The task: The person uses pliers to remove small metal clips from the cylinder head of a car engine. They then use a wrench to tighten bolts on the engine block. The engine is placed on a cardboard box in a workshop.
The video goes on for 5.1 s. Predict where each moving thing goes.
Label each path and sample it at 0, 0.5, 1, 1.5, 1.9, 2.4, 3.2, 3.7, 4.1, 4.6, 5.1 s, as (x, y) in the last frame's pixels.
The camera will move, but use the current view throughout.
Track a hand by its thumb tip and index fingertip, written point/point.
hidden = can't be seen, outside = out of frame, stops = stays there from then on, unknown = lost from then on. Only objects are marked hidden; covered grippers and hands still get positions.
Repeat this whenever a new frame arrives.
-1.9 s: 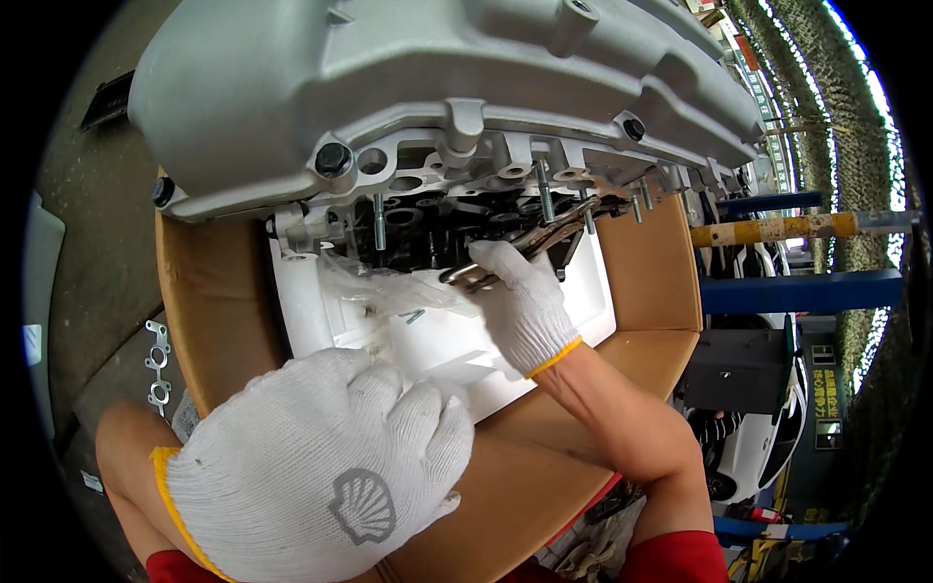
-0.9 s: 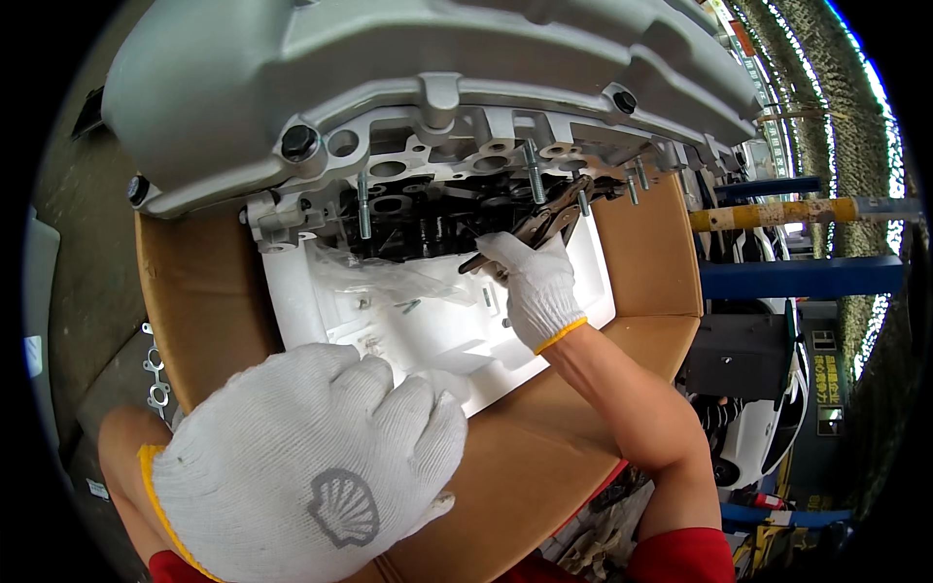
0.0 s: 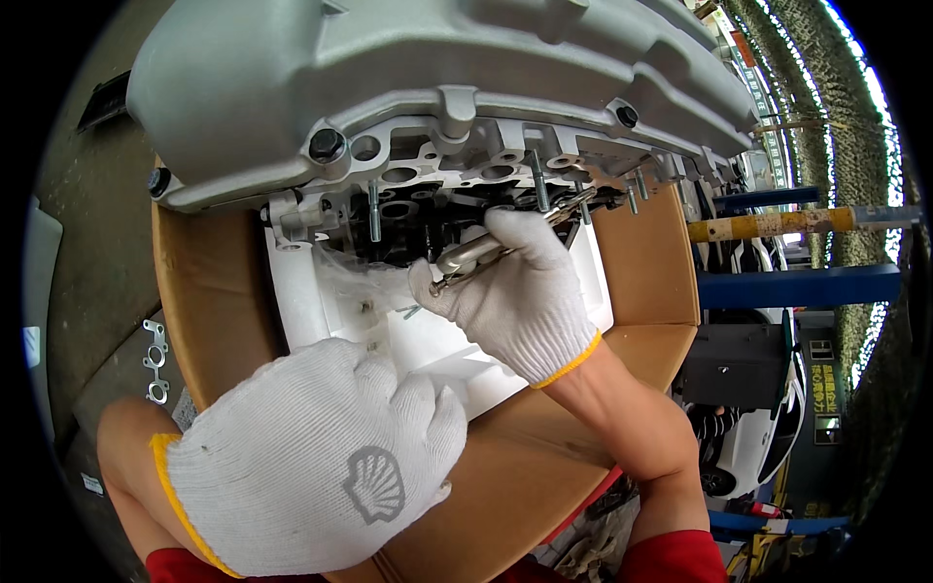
metal locking pliers: (510, 236) (526, 240) (534, 235) (518, 238) (521, 239) (523, 233) (534, 238) (536, 232) (522, 237) (537, 231) (527, 232)
right hand: (497, 216)/(472, 215) (484, 230)/(472, 229) (485, 230)/(489, 226) (486, 220)/(464, 213) (491, 215)/(472, 216) (489, 233)/(485, 228) (484, 234)/(485, 239) (492, 232)/(502, 212) (483, 228)/(484, 227) (498, 231)/(504, 219) (485, 231)/(490, 215)

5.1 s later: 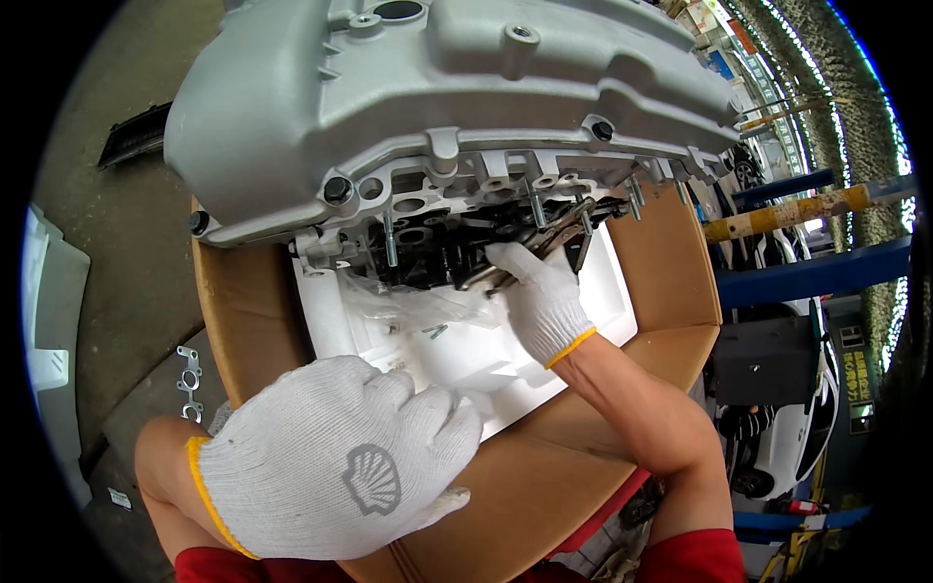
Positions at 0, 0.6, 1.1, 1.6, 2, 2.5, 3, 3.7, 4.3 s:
metal locking pliers: (534, 246) (504, 248) (533, 265) (560, 248) (511, 252) (533, 249) (545, 245) (540, 246) (537, 245)
left hand: (446, 486)/(421, 435) (455, 474)/(445, 415) (499, 473)/(497, 438) (482, 479)/(474, 426) (452, 485)/(429, 427) (453, 484)/(438, 423) (453, 485)/(427, 430) stops
right hand: (494, 249)/(498, 234) (489, 240)/(483, 226) (528, 241)/(528, 222) (530, 252)/(546, 222) (505, 238)/(496, 221) (498, 245)/(499, 235) (508, 250)/(514, 235) (503, 248)/(509, 237) (505, 248)/(506, 240)

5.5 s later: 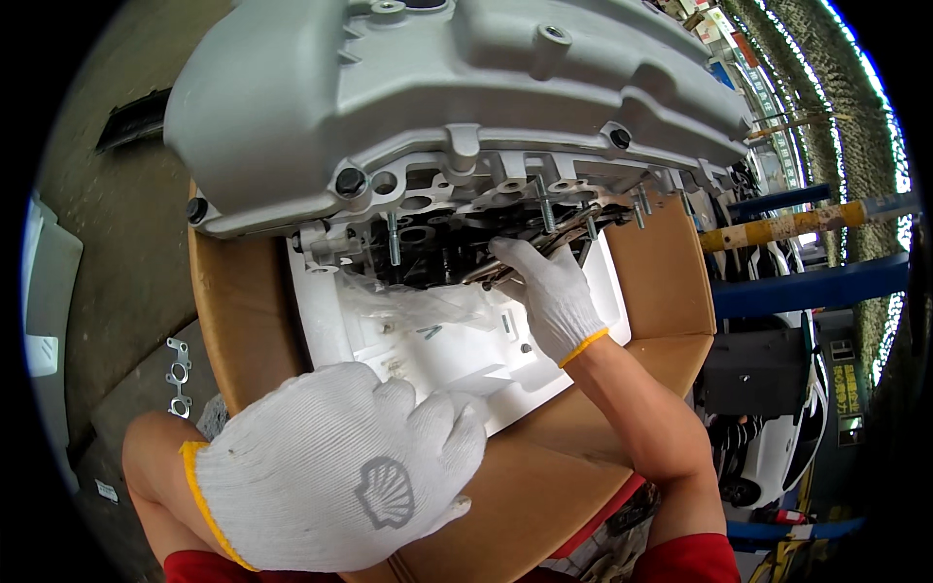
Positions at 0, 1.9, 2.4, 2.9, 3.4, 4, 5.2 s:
metal locking pliers: (534, 249) (521, 247) (540, 249) (515, 247) (541, 247) (531, 250) (536, 254)
right hand: (505, 238)/(506, 237) (528, 215)/(497, 224) (505, 244)/(510, 235) (527, 211)/(484, 218) (510, 242)/(515, 234) (505, 239)/(496, 233) (508, 249)/(498, 246)

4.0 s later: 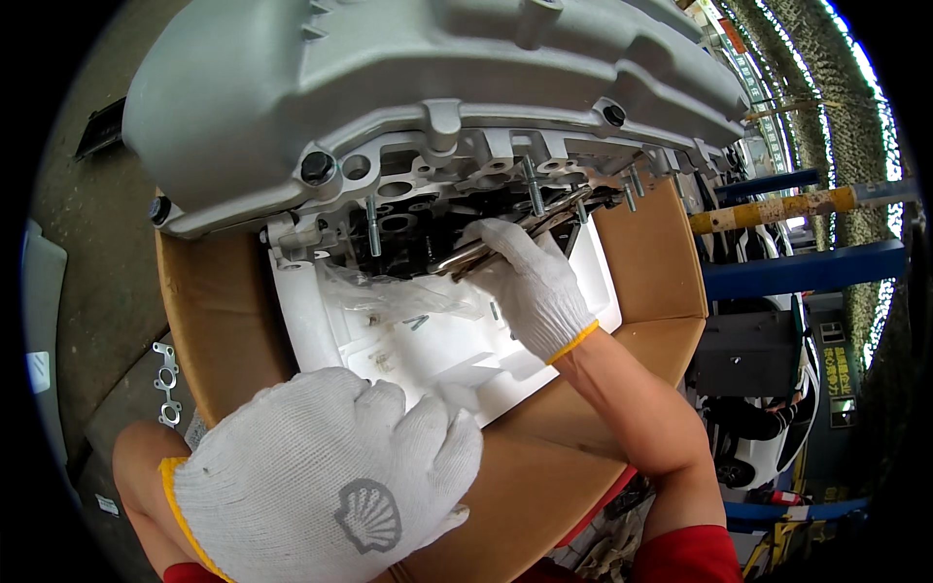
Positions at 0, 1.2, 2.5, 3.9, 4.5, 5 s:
metal locking pliers: (518, 236) (522, 240) (526, 246) (647, 320) (661, 339) (672, 335)
left hand: (426, 508)/(415, 447) (441, 505)/(425, 446) (455, 514)/(433, 446) (506, 156)/(509, 209) (519, 171)/(526, 236) (526, 152)/(524, 192)
right hand: (490, 225)/(481, 219) (493, 235)/(483, 233) (492, 231)/(494, 231) (641, 325)/(652, 315) (665, 357)/(666, 346) (669, 345)/(681, 336)

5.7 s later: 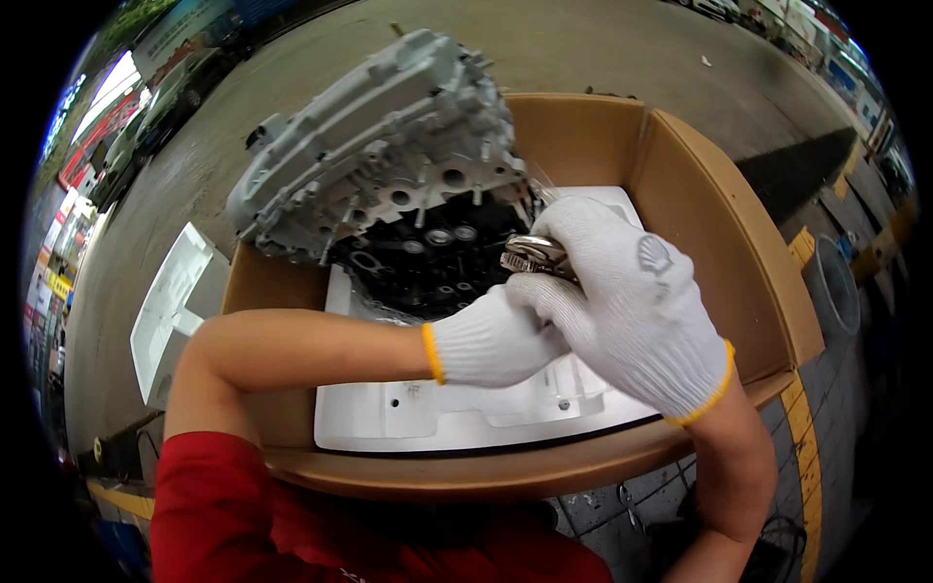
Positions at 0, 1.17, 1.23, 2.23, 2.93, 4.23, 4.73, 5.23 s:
metal locking pliers: (545, 258) (502, 215) (501, 215) (496, 216) (505, 217) (535, 221) (537, 243) (550, 218)
left hand: (579, 335)/(586, 314) (512, 222)/(527, 243) (508, 223)/(524, 241) (513, 206)/(530, 217) (534, 250)/(532, 262) (301, 372)/(295, 356) (298, 385)/(291, 372) (290, 387)/(293, 383)
right hand: (538, 293)/(560, 251) (512, 225)/(532, 210) (509, 224)/(529, 207) (543, 250)/(535, 214) (545, 234)/(541, 208) (550, 240)/(549, 204) (519, 270)/(543, 250) (553, 239)/(556, 205)

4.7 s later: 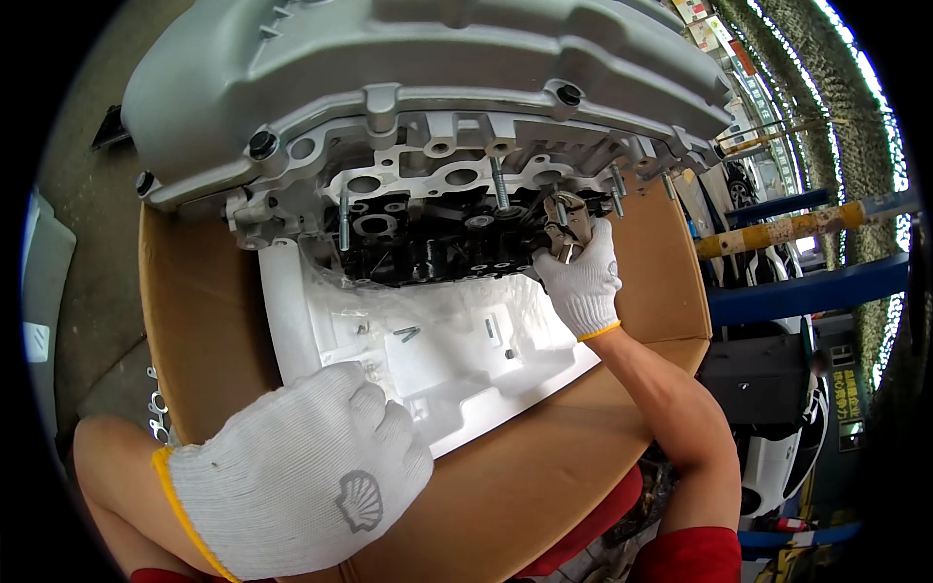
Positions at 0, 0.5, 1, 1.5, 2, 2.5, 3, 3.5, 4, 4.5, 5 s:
metal locking pliers: (569, 227) (601, 215) (585, 245) (541, 251) (611, 230) (538, 255) (589, 227) (516, 252) (463, 250) (537, 254) (504, 250)
left hand: (372, 477)/(349, 464) (389, 493)/(379, 482) (384, 542)/(368, 519) (335, 520)/(315, 485) (357, 560)/(328, 513) (357, 571)/(317, 513) (352, 565)/(285, 497) (348, 561)/(307, 499) (373, 570)/(300, 492) (339, 560)/(299, 502) (338, 557)/(292, 500)
right hand: (545, 249)/(569, 234) (593, 231)/(620, 210) (548, 254)/(583, 239) (504, 261)/(524, 238) (586, 243)/(619, 230) (500, 254)/(517, 234) (558, 245)/(588, 225) (482, 254)/(486, 229) (479, 218)/(458, 218) (509, 250)/(521, 237) (484, 242)/(477, 235)

